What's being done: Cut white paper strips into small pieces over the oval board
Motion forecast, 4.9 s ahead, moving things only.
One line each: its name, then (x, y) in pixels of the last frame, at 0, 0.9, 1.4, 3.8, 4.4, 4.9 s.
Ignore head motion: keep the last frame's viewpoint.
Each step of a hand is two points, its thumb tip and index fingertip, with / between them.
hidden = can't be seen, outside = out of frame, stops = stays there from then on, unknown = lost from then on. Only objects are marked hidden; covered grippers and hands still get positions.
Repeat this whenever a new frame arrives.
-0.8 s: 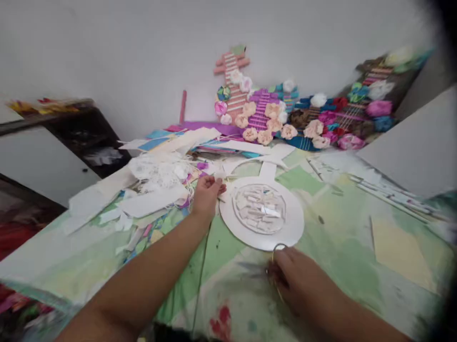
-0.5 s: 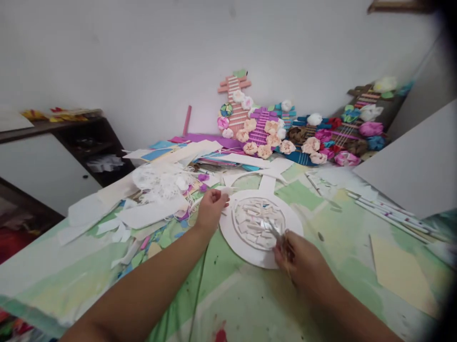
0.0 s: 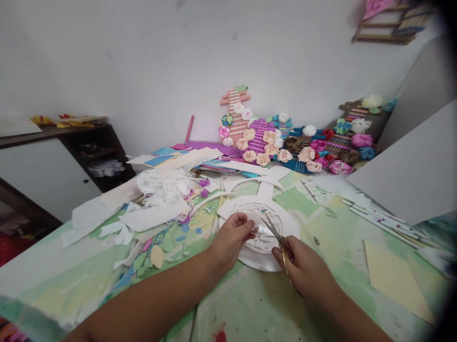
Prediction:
gold-handled scissors: (281, 242) (279, 247) (278, 250) (276, 186) (282, 214) (305, 232)
small white paper strip: (253, 219) (261, 230) (259, 232) hidden (254, 242) (272, 282)
white oval board with handle: (260, 232) (260, 232) (260, 232) (266, 243) (259, 248) (261, 244)
left hand: (255, 221)/(250, 222) (267, 238)/(267, 239) (266, 237)/(265, 240) (236, 223)/(235, 225) (252, 242)/(252, 247) unknown
right hand: (276, 248)/(285, 257) (273, 254)/(283, 264) (272, 257)/(283, 272) (275, 193)/(277, 190) (274, 221)/(285, 228) (300, 233)/(292, 249)

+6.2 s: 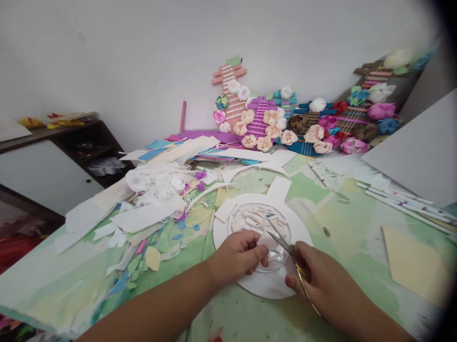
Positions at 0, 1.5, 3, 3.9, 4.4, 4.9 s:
gold-handled scissors: (293, 252) (294, 269) (301, 261) (292, 268) stops
small white paper strip: (267, 242) (267, 253) (262, 248) (259, 251) stops
left hand: (269, 246)/(264, 259) (270, 258)/(267, 273) (263, 255)/(261, 263) (260, 259)/(259, 258) stops
right hand: (290, 278)/(301, 274) (288, 285)/(295, 297) (291, 273)/(304, 283) (287, 287)/(304, 297) (285, 285)/(302, 298) (286, 282)/(302, 295)

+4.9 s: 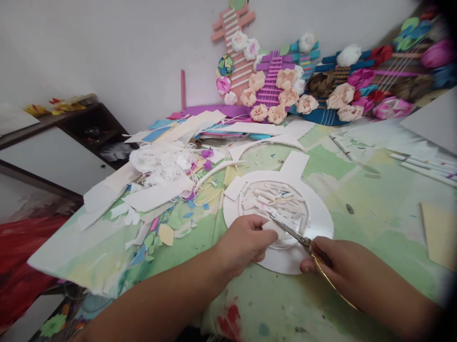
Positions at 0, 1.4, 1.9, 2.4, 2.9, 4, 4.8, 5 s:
gold-handled scissors: (308, 244) (326, 165) (284, 145) (299, 186) (302, 225) (308, 240) (302, 235) (302, 236)
small white paper strip: (272, 228) (269, 219) (256, 202) (256, 200) (265, 205) (278, 220) (268, 217) (270, 220)
left hand: (277, 237)/(270, 237) (270, 229)/(269, 228) (257, 208)/(256, 212) (258, 205)/(256, 210) (267, 208)/(264, 203) (269, 219)/(273, 206) (267, 212)/(260, 202) (271, 220)/(262, 205)
right hand: (302, 259)/(320, 272) (304, 176)/(317, 180) (282, 151)/(284, 147) (288, 197)/(300, 198) (292, 239)/(310, 244) (290, 245)/(300, 252) (291, 244)/(309, 252) (289, 248)/(309, 254)

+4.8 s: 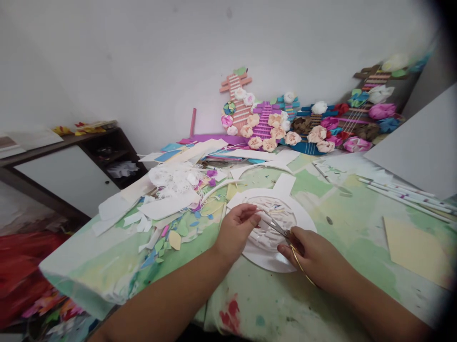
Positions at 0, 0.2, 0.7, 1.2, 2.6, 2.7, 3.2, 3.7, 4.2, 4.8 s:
gold-handled scissors: (289, 237) (289, 238) (289, 238) (291, 239) (294, 239) (296, 236) (299, 220) (288, 221) (290, 227) (296, 222)
small white paper strip: (262, 219) (264, 220) (266, 223) (268, 227) (252, 215) (253, 214) (250, 211) (263, 215) (263, 215) (251, 205)
left hand: (261, 215)/(256, 208) (264, 220)/(257, 210) (266, 225)/(261, 216) (268, 224)/(262, 221) (250, 213)/(246, 212) (252, 212)/(246, 212) (248, 208)/(244, 205) (259, 212)/(253, 202) (259, 213)/(254, 206) (247, 204)/(243, 200)
right hand: (281, 245)/(295, 251) (280, 248)/(295, 253) (279, 247)/(294, 255) (283, 248)/(301, 259) (291, 255)/(306, 251) (293, 250)/(304, 242) (307, 220)/(303, 213) (296, 221)/(294, 215) (295, 228)/(298, 223) (302, 231)/(310, 228)

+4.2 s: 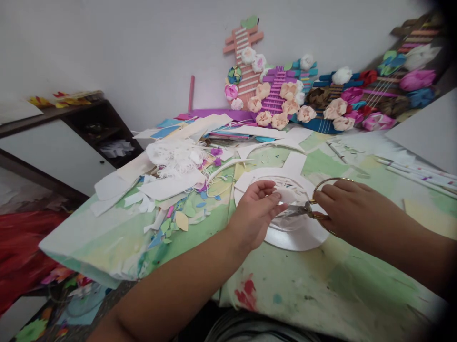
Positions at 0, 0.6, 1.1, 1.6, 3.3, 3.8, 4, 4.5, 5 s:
gold-handled scissors: (308, 209) (314, 204) (308, 220) (312, 223) hidden (289, 186) (306, 185) (306, 216) (310, 222)
small white paper strip: (285, 197) (270, 185) (285, 198) (288, 207) (241, 173) (249, 177) (257, 180) (285, 206) (291, 213)
left hand: (280, 195)/(274, 186) (266, 184)/(260, 179) (283, 198)/(278, 195) (292, 208)/(288, 204) (240, 172)/(239, 175) (249, 176)/(247, 176) (258, 181)/(253, 176) (293, 211)/(287, 206) (295, 219)/(300, 218)
right hand: (316, 211)/(318, 205) (322, 214)/(329, 211) (300, 231)/(316, 240) (303, 230)/(319, 242) unknown

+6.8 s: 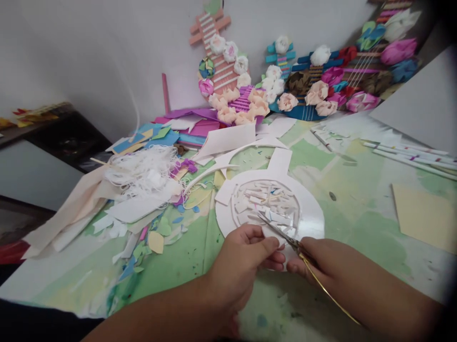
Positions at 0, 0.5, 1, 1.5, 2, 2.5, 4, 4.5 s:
gold-handled scissors: (298, 247) (303, 255) (325, 230) (319, 277) (313, 278) (309, 273) (308, 272) (295, 255)
small white paper strip: (278, 243) (276, 242) (276, 243) (276, 237) (278, 244) (278, 252) (274, 245) (263, 235)
left hand: (280, 239)/(276, 242) (278, 242)/(277, 249) (279, 247)/(271, 236) (277, 243)/(274, 235) (282, 255)/(277, 245) (286, 260)/(280, 251) (283, 254)/(276, 259) (268, 234)/(270, 247)
right hand: (286, 258)/(296, 270) (295, 262)/(318, 293) (324, 226)/(341, 266) (310, 307)/(322, 303) (302, 306)/(304, 294) (296, 302)/(303, 295) (299, 294)/(317, 321) (292, 245)/(322, 296)

